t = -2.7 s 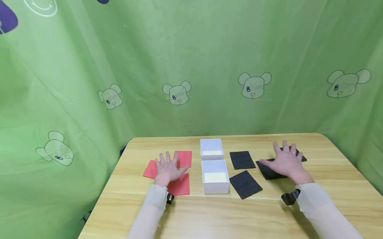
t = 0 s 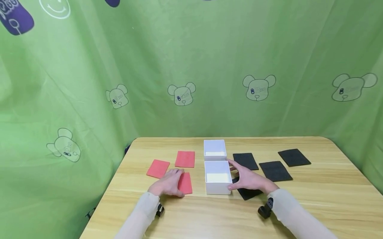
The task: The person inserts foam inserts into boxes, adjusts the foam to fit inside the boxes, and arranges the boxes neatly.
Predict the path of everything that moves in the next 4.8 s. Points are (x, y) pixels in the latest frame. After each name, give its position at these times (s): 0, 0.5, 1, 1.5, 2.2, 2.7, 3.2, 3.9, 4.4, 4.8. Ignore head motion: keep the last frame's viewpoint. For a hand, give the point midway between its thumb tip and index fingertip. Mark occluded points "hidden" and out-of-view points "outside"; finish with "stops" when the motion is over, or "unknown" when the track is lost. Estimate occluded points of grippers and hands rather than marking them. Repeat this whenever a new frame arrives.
red foam square: (183, 183) (184, 174) (192, 167) (205, 167) (217, 171) stops
left hand: (194, 181) (195, 171) (204, 165) (215, 165) (228, 168) (231, 169) (233, 170) (234, 170) stops

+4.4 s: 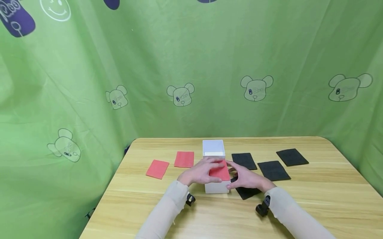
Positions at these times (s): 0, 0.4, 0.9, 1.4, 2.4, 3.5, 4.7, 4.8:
left hand: (232, 171) (234, 171) (234, 171) (234, 172) (228, 172) (221, 172) (228, 171) (229, 171)

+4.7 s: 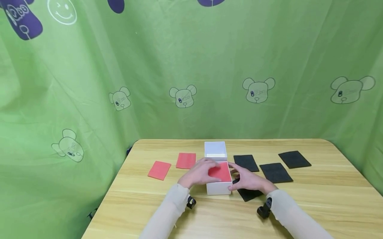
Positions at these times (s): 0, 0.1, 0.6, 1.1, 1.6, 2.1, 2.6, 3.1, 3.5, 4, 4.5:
left hand: (230, 172) (231, 172) (234, 172) (233, 172) (227, 173) (223, 173) (203, 162) (182, 167) (176, 170) stops

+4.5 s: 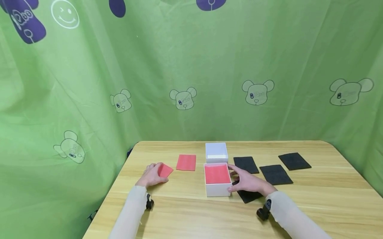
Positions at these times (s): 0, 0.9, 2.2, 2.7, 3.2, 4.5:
red foam square: (163, 171) (173, 167) (195, 166) (206, 166) (215, 170) (220, 173)
left hand: (175, 170) (185, 165) (205, 165) (216, 165) (225, 169) (231, 173)

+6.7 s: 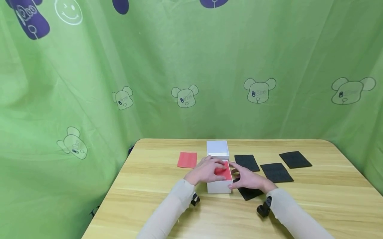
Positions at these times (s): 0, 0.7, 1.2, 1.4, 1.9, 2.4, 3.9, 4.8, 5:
left hand: (235, 172) (236, 174) (236, 176) (236, 174) (228, 173) (225, 173) (197, 158) stops

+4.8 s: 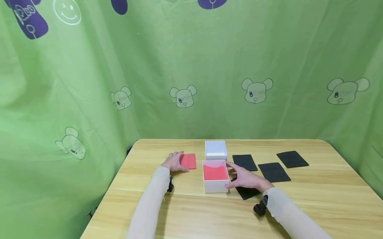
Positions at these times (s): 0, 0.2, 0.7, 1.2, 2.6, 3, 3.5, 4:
red foam square: (187, 161) (187, 162) (189, 164) (187, 164) (215, 168) (216, 169) stops
left hand: (196, 160) (197, 160) (199, 162) (197, 161) (225, 166) (228, 168) stops

